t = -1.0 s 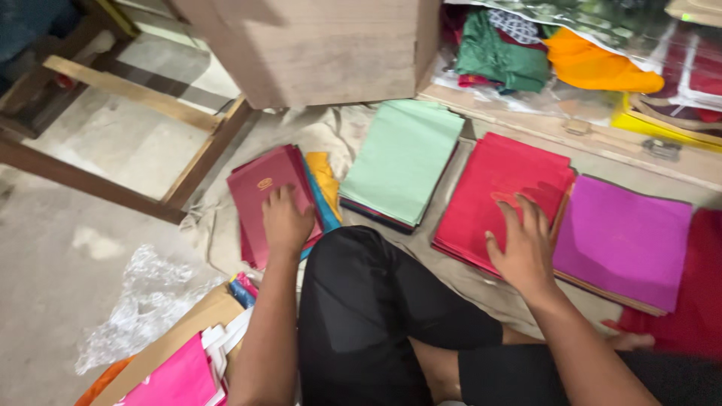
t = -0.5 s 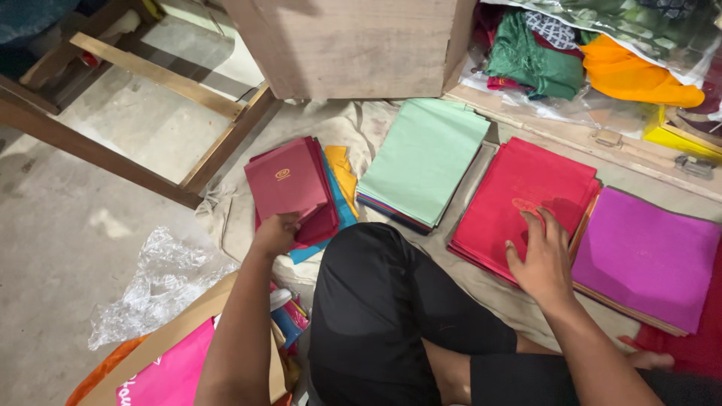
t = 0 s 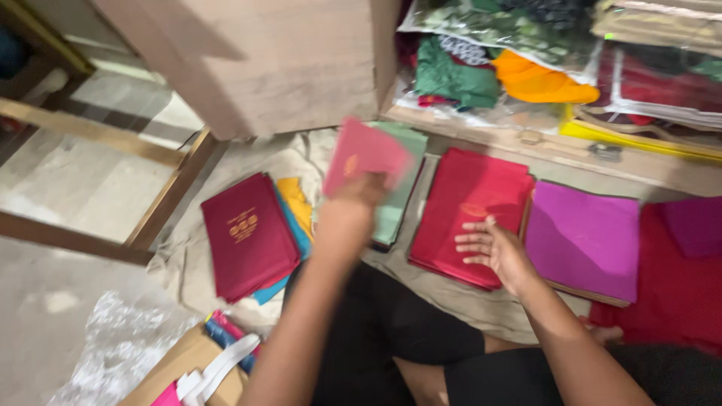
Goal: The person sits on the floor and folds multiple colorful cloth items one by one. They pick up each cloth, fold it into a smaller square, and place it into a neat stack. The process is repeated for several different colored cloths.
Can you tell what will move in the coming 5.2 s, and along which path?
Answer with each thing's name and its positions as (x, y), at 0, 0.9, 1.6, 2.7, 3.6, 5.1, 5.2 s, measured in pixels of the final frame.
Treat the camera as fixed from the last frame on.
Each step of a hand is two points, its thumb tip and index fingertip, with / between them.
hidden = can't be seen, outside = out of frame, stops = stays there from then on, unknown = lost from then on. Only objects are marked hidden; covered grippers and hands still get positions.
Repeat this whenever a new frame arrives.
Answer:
dusty pink cloth bag with gold oval logo: (363, 167) (485, 215) (469, 217) stops
left hand: (378, 201)/(384, 188) (433, 248)/(426, 244) (414, 248)/(411, 244) (432, 254)/(442, 233) (434, 265)/(427, 228) (445, 270)/(409, 224) (445, 271)/(409, 224)
right hand: (491, 217)/(466, 224) (508, 232)/(515, 208) (505, 246)/(512, 237) (502, 249)/(506, 235) (465, 274)/(452, 245) (463, 222)/(462, 189) (459, 223)/(462, 186)

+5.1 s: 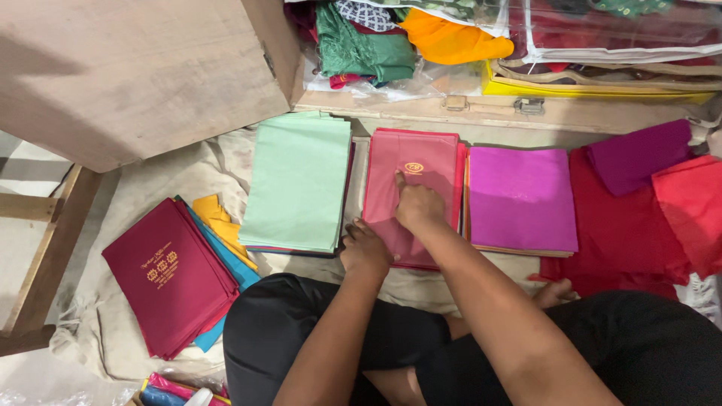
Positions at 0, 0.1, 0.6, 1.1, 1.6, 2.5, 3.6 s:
bunch of maroon cloth bags with gold print: (169, 275) (169, 275) (169, 275) (169, 275) (169, 275) (162, 272) (222, 184)
left hand: (398, 258)/(352, 218) (399, 258)/(352, 217) (400, 245)/(408, 211) (388, 241)/(390, 208) (371, 244)/(375, 219) (198, 284)/(188, 276) (263, 178)/(260, 172)
right hand: (407, 205)/(398, 169) (403, 207)/(398, 166) (433, 259)/(420, 239) (431, 259)/(415, 235) (420, 282)/(403, 251) (412, 255)/(398, 227) (418, 253)/(405, 222)

